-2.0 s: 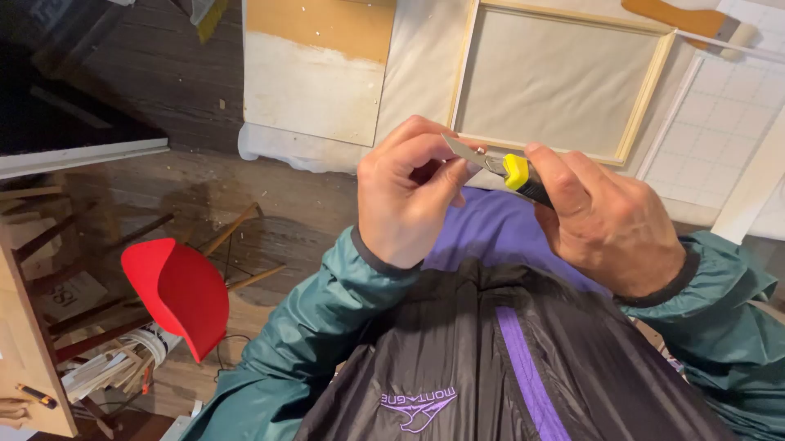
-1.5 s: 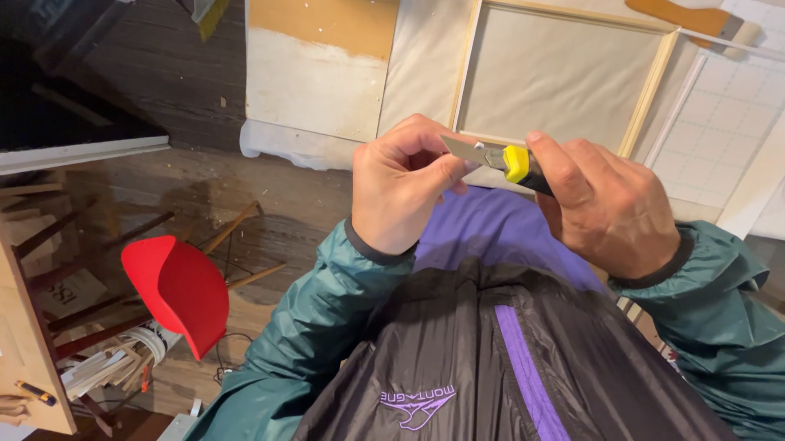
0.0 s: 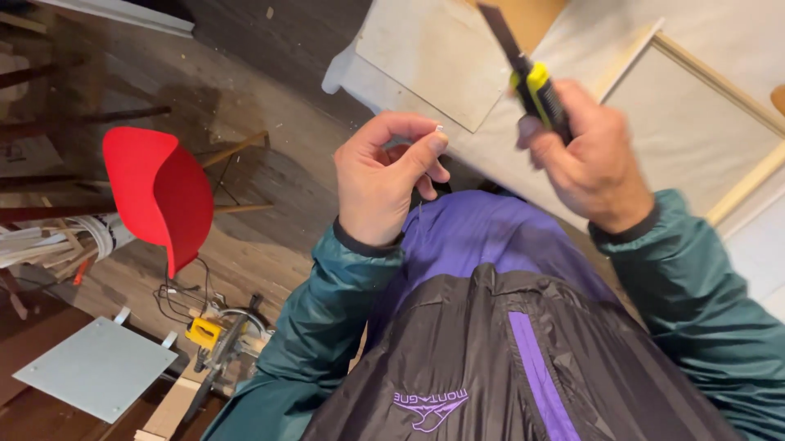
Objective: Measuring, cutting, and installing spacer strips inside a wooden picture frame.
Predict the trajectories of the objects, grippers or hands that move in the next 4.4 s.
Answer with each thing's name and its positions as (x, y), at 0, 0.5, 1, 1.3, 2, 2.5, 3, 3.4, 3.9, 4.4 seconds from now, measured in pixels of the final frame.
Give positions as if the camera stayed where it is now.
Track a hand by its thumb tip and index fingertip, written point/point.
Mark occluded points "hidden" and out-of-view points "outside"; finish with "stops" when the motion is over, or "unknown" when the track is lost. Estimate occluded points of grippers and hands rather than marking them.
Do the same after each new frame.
yellow and black utility knife: (535, 88) (483, 138) (556, 128) (630, 93) (577, 121) (540, 141) (533, 157) (586, 202) (568, 199) (553, 204)
thin white spacer strip: (439, 131) (343, 93) (394, 127) (410, 150) (449, 153) (444, 154) (522, 138) (514, 129) (449, 145) (490, 109)
left hand: (437, 139)/(436, 130) (187, 34)/(195, 16) (427, 142)/(435, 111) (500, 136)/(516, 82) (515, 138)/(517, 130) (518, 141)/(519, 129) (516, 151)/(526, 133) (519, 145)/(520, 120) (520, 144)/(517, 123) (491, 128)/(491, 102)
right hand: (533, 127)/(524, 97) (463, 169)/(462, 148) (526, 145)/(528, 141) (610, 100)/(623, 51) (540, 145)/(542, 142) (527, 150)/(542, 155) (547, 165)/(557, 170) (548, 142)/(527, 138) (533, 135)/(526, 137) (528, 123)/(530, 125)

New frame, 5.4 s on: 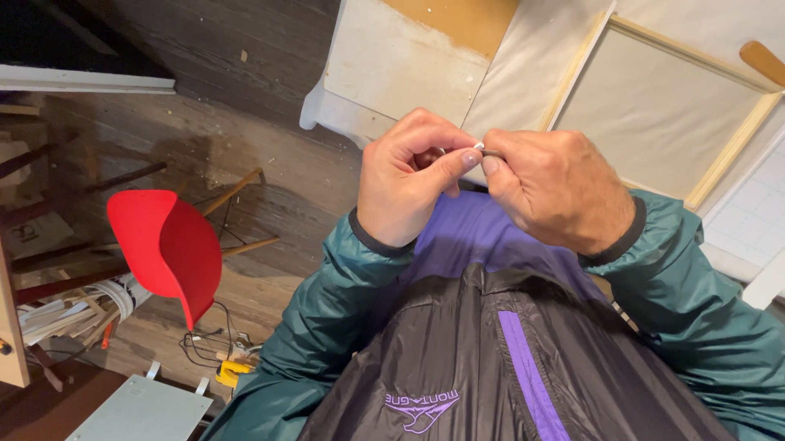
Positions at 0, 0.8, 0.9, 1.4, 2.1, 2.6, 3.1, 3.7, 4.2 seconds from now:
yellow and black utility knife: (493, 154) (534, 212) (534, 210) (530, 203) (592, 247) (607, 264) (624, 283) (558, 213) (556, 231)
thin white spacer strip: (476, 148) (479, 156) (465, 147) (464, 155) (379, 120) (373, 79) (605, 185) (472, 190) (476, 196)
left hand: (473, 154)/(473, 149) (479, 171)/(479, 151) (469, 163)/(465, 145) (462, 168)/(456, 150) (329, 74)/(324, 66) outside (597, 197)/(614, 177) (534, 211)/(543, 195) (538, 226)/(547, 210)
right hand: (487, 161)/(496, 167) (489, 158)/(484, 167) (494, 154)/(491, 163) (483, 153)/(472, 150) (582, 193)/(581, 200) outside (636, 245)/(620, 247) (566, 215)/(551, 220) (567, 233)/(572, 240)

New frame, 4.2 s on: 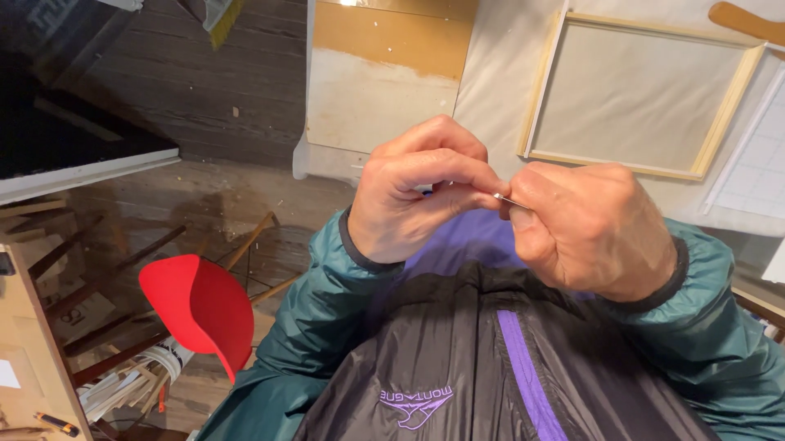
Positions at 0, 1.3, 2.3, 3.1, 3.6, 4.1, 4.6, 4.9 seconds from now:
yellow and black utility knife: (515, 203) (614, 244) outside outside outside outside (735, 222) (724, 231)
thin white spacer strip: (429, 186) (506, 154) (700, 182) (765, 217) (752, 226) (719, 217) (632, 182) (543, 157)
left hand: (496, 202)/(497, 185) (504, 168)/(512, 153) (735, 188)/(725, 193) outside (778, 233)/(769, 235) (745, 228)/(738, 223) (652, 193)/(659, 166) (568, 159)/(575, 152)
right hand: (526, 204)/(533, 210) (650, 183)/(617, 210) (759, 233)/outside outside outside (742, 256)/outside (706, 219)/(721, 209) (702, 226)/(709, 228)

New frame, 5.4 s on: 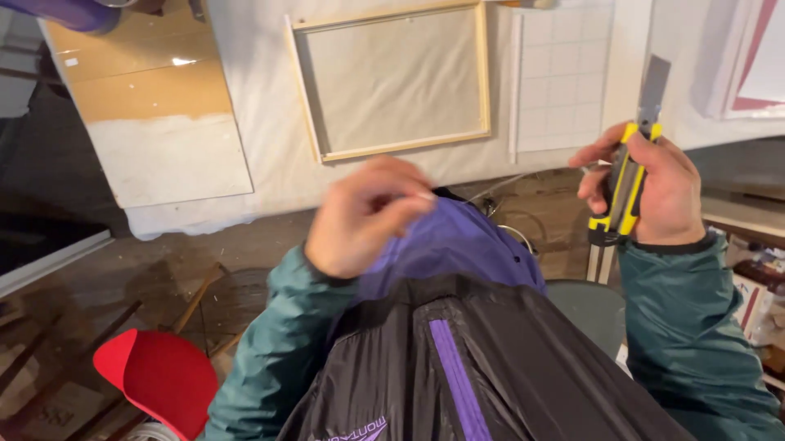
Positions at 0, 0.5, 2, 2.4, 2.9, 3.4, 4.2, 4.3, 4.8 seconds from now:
yellow and black utility knife: (629, 165) (687, 151) (597, 130) (602, 122) (638, 113) (616, 112) (497, 43) stops
thin white spacer strip: (423, 196) (466, 197) (299, 256) (315, 151) (321, 164) (318, 198) (319, 191) stops
left hand: (419, 203)/(422, 200) (563, 225)/(559, 217) (292, 203)/(296, 199) (313, 158)/(315, 146) (382, 132)/(378, 116) (357, 156)/(355, 141) (367, 151)/(365, 138) stops
right hand: (639, 138)/(607, 146) (677, 129)/(635, 147) (584, 147)/(604, 130) (588, 145)/(616, 112) (556, 92)/(561, 84) (608, 137)/(633, 113) (502, 61)/(502, 26) stops

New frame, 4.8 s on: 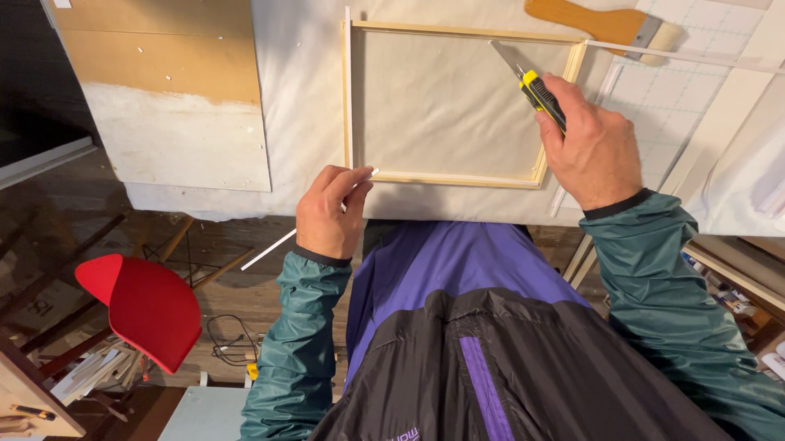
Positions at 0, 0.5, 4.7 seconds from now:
yellow and black utility knife: (540, 94) (556, 105) hidden
right hand: (541, 114)/(548, 79) (555, 129)/(570, 94) (614, 144)/(623, 143)

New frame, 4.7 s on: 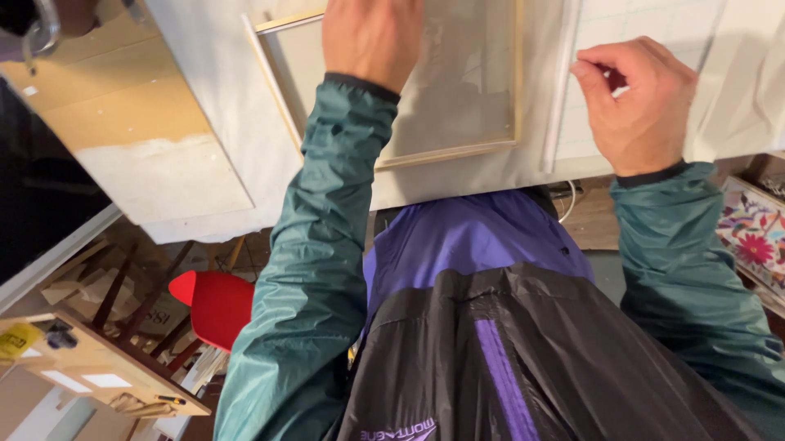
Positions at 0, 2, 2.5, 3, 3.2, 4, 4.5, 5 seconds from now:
yellow and black utility knife: hidden (508, 207) (508, 207) (508, 207) (508, 207) (614, 190) (708, 175) outside
thin white spacer strip: (275, 88) hidden (170, 120) (231, 138) stops
thin white spacer strip: (435, 149) (435, 149) (407, 149) (431, 146) (429, 158) (354, 189) (455, 176) (476, 221)
right hand: (581, 68)/(589, 65) (466, 190)/(469, 189) (473, 158)/(478, 146) (492, 173)/(506, 168) (495, 200)/(507, 194) (597, 176)/(619, 162) (712, 118)/(726, 96) (567, 311)/(560, 287)

